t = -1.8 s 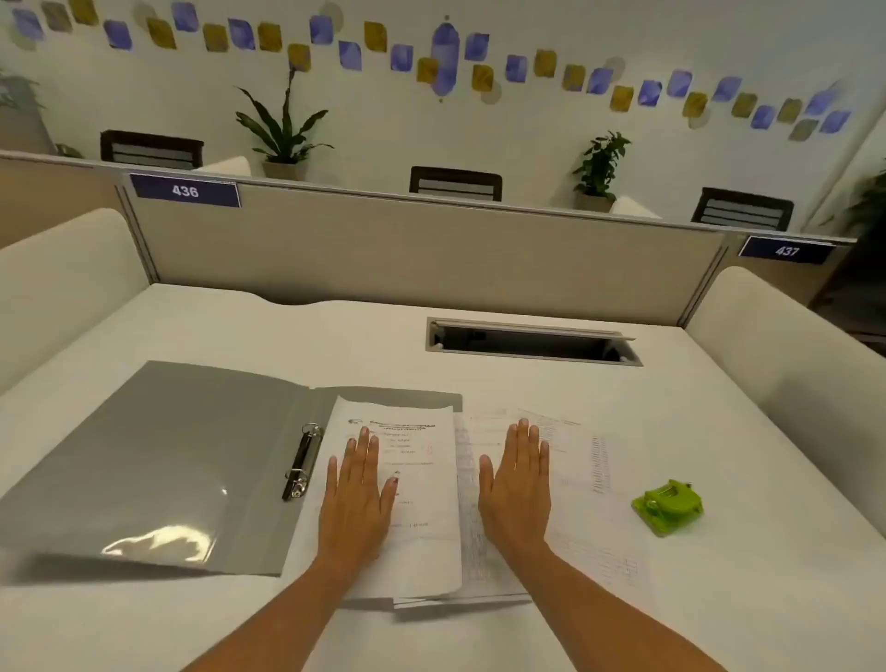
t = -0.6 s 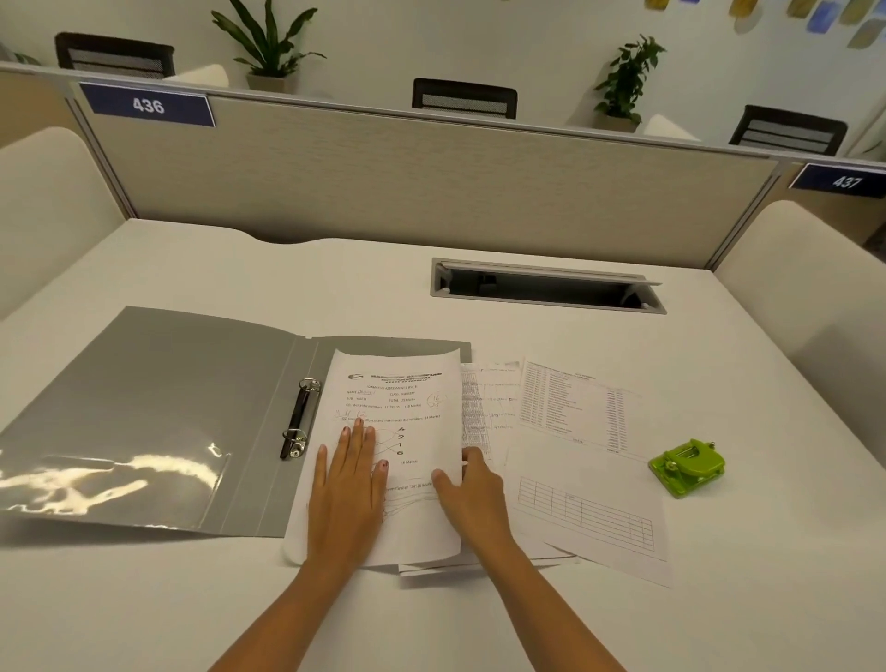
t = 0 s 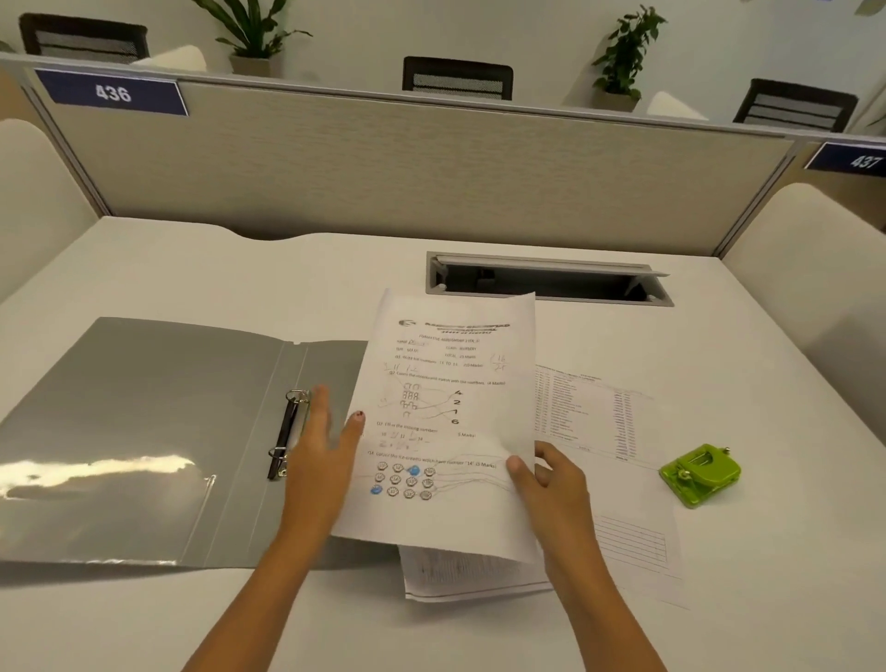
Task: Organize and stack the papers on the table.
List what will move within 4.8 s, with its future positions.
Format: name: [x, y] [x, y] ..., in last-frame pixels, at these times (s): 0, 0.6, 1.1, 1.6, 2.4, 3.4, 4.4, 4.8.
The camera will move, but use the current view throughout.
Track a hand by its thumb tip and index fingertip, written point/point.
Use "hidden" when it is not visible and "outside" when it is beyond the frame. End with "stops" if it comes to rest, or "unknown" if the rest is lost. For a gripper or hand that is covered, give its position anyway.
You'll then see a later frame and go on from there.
white worksheet with blue circles: [446, 418] [416, 439] [394, 452] [381, 461] [381, 466] hidden hidden hidden
white sheet with list and empty table: [606, 464] [606, 464] [591, 460] [586, 455] [512, 395] [432, 427] [359, 447] [330, 439]
stack of papers with dense printed table: [471, 572] [471, 572] [471, 572] [471, 572] [471, 572] [471, 572] [478, 475] [496, 440]
left hand: [359, 413]/[324, 380] [363, 457]/[358, 446] [343, 471]/[338, 465] [330, 483]/[329, 477] [334, 485]/[332, 479] [353, 446]/[376, 458] [300, 480]/[301, 466] [272, 476]/[271, 468]
right hand: [511, 453]/[517, 447] [591, 494]/[608, 479] [605, 537]/[674, 539] [604, 531]/[657, 545] [543, 475]/[552, 446] [505, 474]/[509, 464] [516, 520]/[562, 493] [595, 456]/[588, 443]

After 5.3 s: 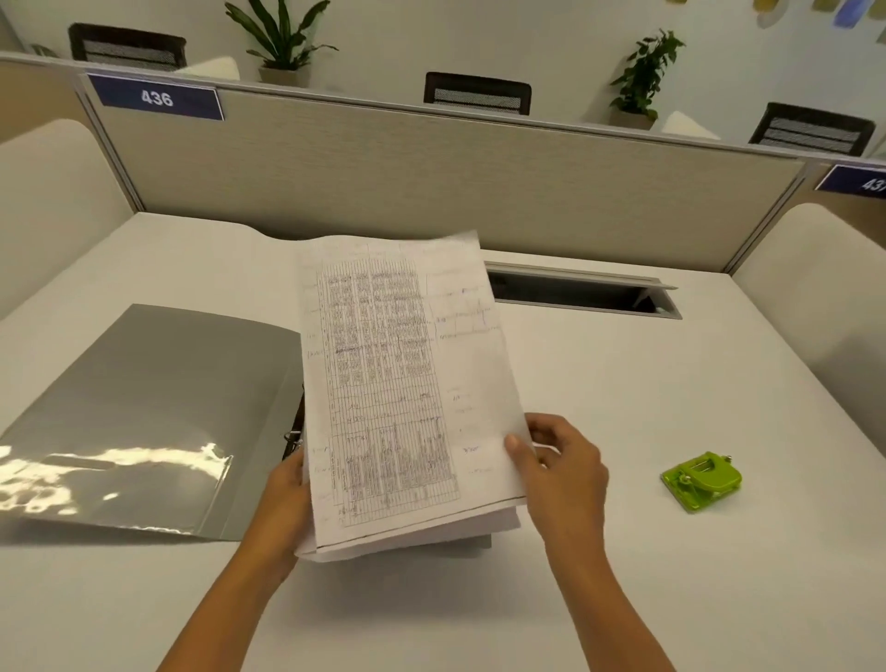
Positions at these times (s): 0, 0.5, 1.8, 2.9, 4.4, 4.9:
stack of papers with dense printed table: [407, 391] [423, 417] [565, 381] [482, 357] [528, 384] [528, 392]
left hand: [342, 455]/[353, 450] [366, 446]/[378, 441] [490, 374]/[494, 354] [415, 399]/[429, 389] [443, 395]/[433, 367] [422, 395]/[423, 380]
right hand: [511, 432]/[518, 417] [534, 422]/[548, 420] [608, 419]/[626, 399] [568, 438]/[574, 422] [589, 451]/[594, 437] [610, 462]/[613, 443]

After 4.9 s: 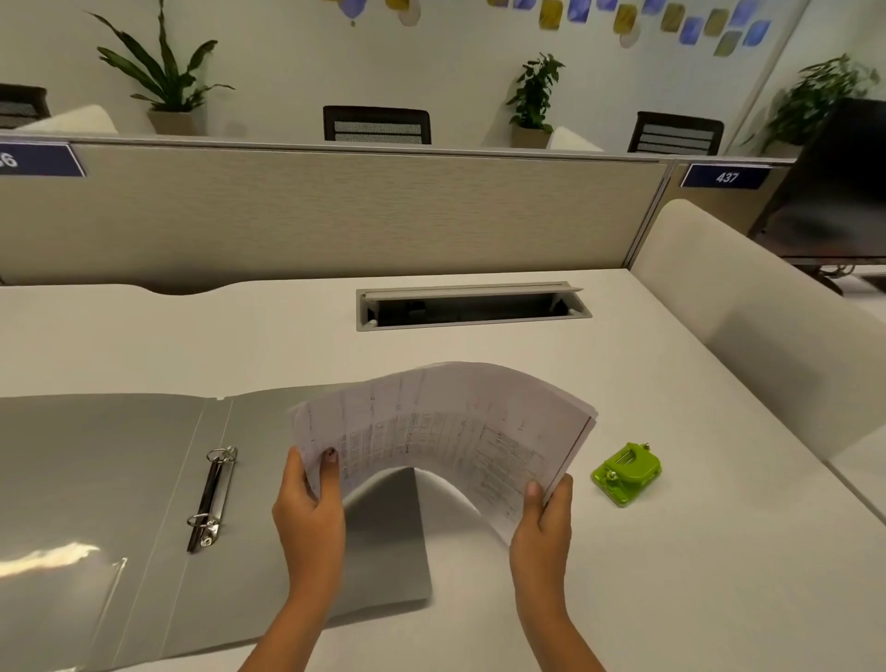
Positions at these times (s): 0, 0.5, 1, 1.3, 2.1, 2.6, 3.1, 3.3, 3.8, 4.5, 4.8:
stack of papers with dense printed table: [446, 423] [439, 431] [428, 453] [416, 420] [400, 410] [419, 377] [497, 409] [503, 397] [517, 386] [475, 380] [502, 388]
left hand: [331, 449]/[330, 433] [340, 470]/[335, 457] [314, 463]/[319, 455] [300, 452]/[306, 438] [286, 366]/[306, 359] [316, 389]/[336, 382] [399, 417]/[415, 402] [409, 423]/[425, 412] [421, 456]/[433, 451] [414, 424]/[409, 410] [429, 389]/[429, 376]
right hand: [535, 478]/[535, 458] [513, 507]/[517, 491] [545, 479]/[532, 479] [532, 484]/[529, 474] [485, 371]/[478, 364] [514, 381]/[503, 386] [557, 431]/[561, 422] [566, 439]/[561, 431] [551, 480]/[549, 464] [545, 478]/[536, 467] [532, 465]/[540, 436]

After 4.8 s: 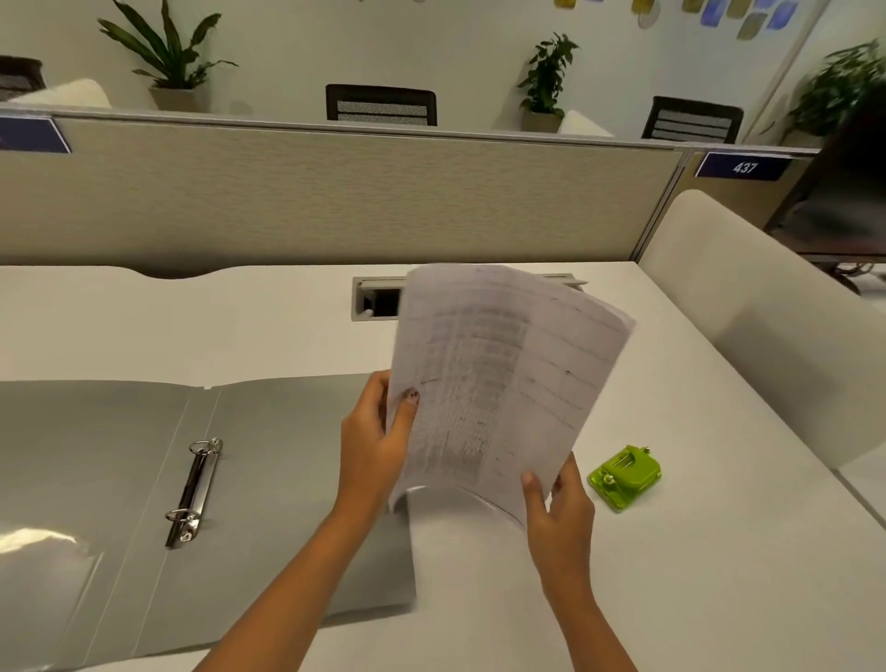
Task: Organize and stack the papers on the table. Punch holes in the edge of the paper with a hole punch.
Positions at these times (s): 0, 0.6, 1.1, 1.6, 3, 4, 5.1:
stack of papers with dense printed table: [496, 388] [499, 411] [501, 408] [432, 384] [443, 420] [458, 458] [466, 479]
green hole punch: [624, 477] [624, 477] [624, 477] [624, 477] [624, 477] [624, 477] [568, 475]
left hand: [417, 388]/[418, 374] [438, 385]/[439, 364] [435, 384]/[444, 385] [365, 365]/[362, 351] [377, 452]/[367, 429] [399, 459]/[404, 440] [406, 490]/[408, 468]
right hand: [525, 469]/[534, 439] [573, 428]/[581, 409] [580, 430]/[559, 415] [552, 449]/[546, 439] [510, 468]/[509, 445] [577, 458]/[588, 457] [586, 456]/[582, 463]

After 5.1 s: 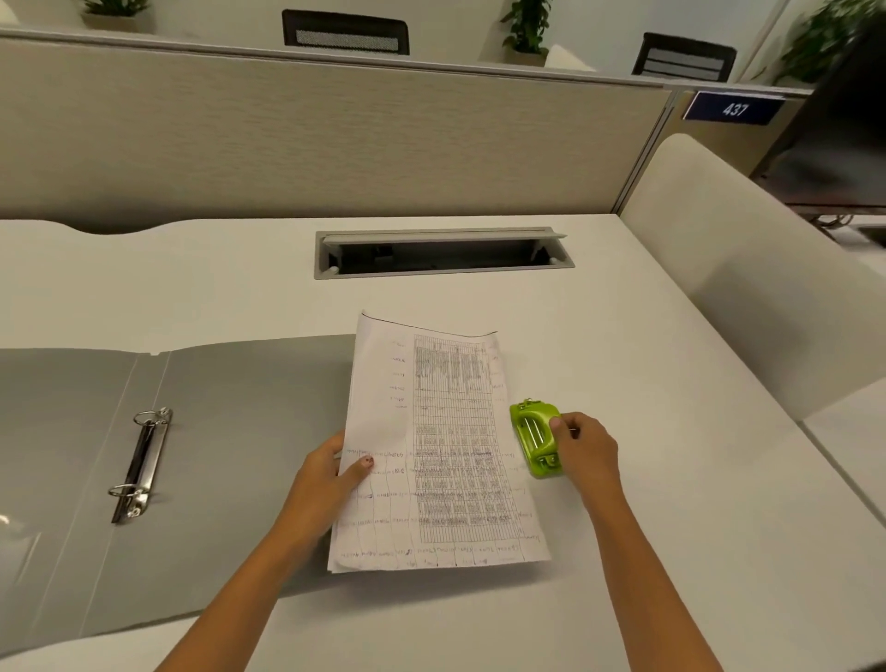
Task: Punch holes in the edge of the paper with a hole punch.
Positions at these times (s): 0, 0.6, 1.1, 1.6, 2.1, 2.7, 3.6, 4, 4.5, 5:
stack of papers with dense printed table: [433, 443] [442, 450] [446, 451] [443, 452] [444, 449] [444, 452] [450, 464] [453, 463] [458, 460] [463, 458]
left hand: [371, 457]/[373, 434] [385, 467]/[387, 444] [390, 470]/[393, 452] [387, 467]/[389, 447] [391, 464]/[390, 442] [389, 468]/[391, 451] [397, 475]/[399, 459] [399, 471]/[400, 454] stops
right hand: [558, 417]/[554, 423] [541, 488]/[557, 476] [538, 493]/[540, 461] [512, 479]/[510, 444] [494, 468]/[513, 445] [518, 513]/[527, 484] [539, 502]/[546, 481] [547, 483]/[570, 463] [516, 399]/[529, 400] [516, 406]/[531, 404]

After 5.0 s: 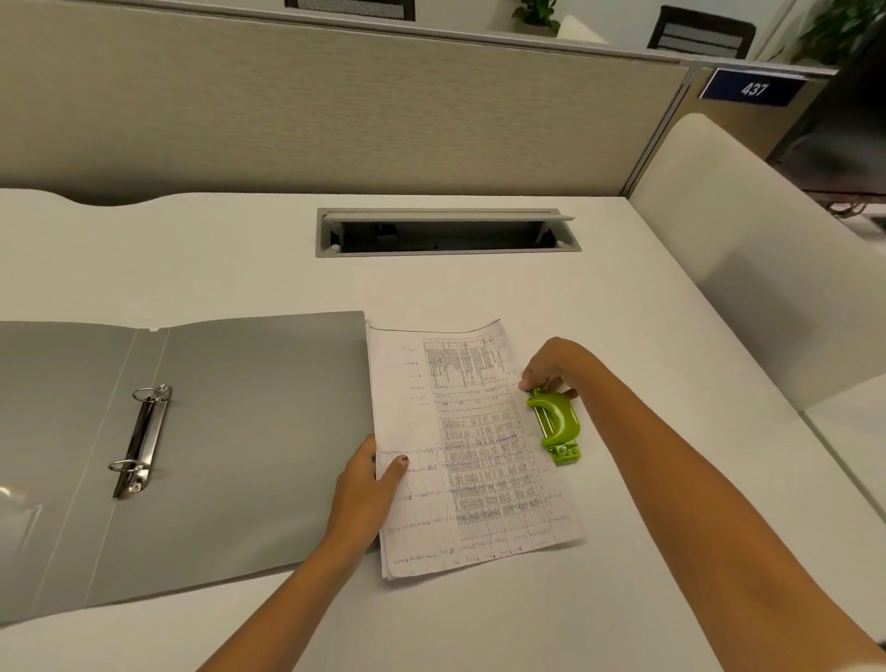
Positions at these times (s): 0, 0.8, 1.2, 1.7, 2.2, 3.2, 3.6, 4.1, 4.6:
left hand: [401, 453]/[400, 432] [402, 449]/[402, 432] [403, 451]/[403, 433] [403, 442]/[409, 426] [407, 443]/[421, 433] [413, 433]/[423, 418] stops
right hand: [518, 390]/[533, 388] [567, 456]/[581, 457] [566, 473]/[566, 471] [567, 471]/[567, 469] [573, 471]/[572, 469] [544, 375]/[549, 379] [539, 385]/[556, 387] [538, 386]/[550, 386] [559, 375]/[559, 380]

